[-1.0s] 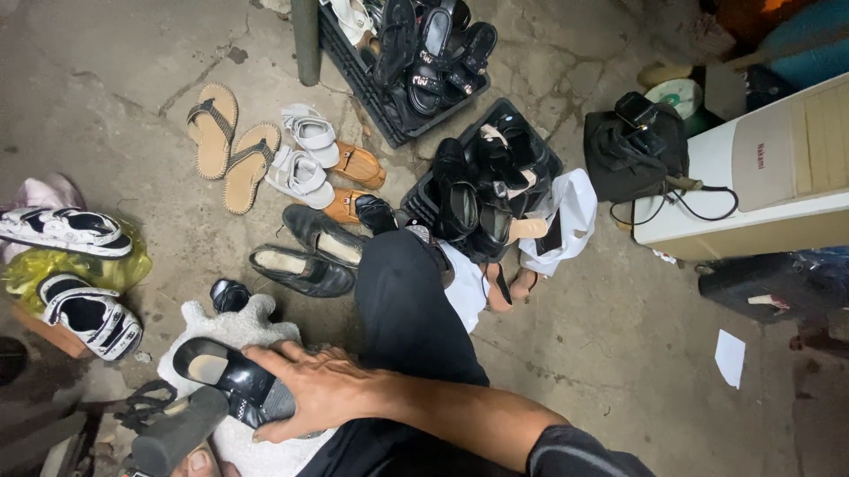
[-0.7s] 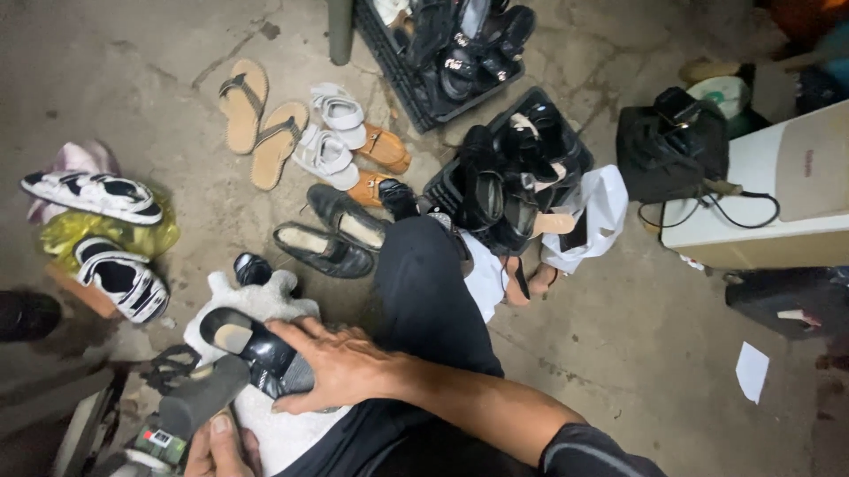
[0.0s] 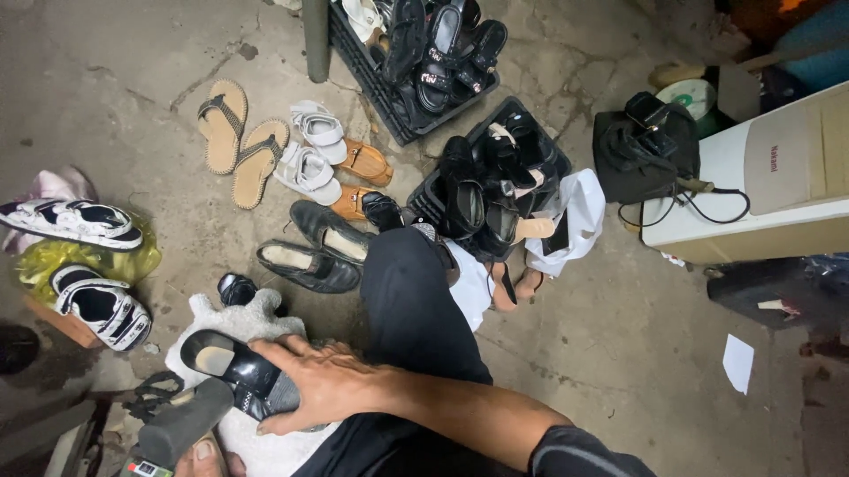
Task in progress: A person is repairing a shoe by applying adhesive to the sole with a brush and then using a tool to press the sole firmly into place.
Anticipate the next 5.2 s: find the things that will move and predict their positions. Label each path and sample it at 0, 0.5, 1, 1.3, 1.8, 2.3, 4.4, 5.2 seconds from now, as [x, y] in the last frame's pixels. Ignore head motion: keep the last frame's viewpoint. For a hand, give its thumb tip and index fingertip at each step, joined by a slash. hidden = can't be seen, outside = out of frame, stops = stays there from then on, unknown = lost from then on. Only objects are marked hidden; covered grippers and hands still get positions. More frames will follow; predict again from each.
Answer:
glossy black heeled sandal: [241, 372] [249, 372] [253, 371] [254, 377] [249, 380] [260, 387] [302, 269] [239, 264]
hammer with dark metal head: [190, 421] [191, 420] [193, 413] [160, 409] [168, 449] [133, 460] [111, 276] [190, 208]
white towel: [252, 424] [252, 424] [252, 424] [252, 424] [252, 424] [252, 424] [218, 332] hidden
right hand: [263, 430]/[248, 342] [267, 429]/[254, 343] [274, 424]/[258, 339] [275, 426]/[254, 345] [272, 426]/[254, 344] [275, 436]/[258, 348] [312, 275]/[300, 266] [180, 308]/[263, 244]

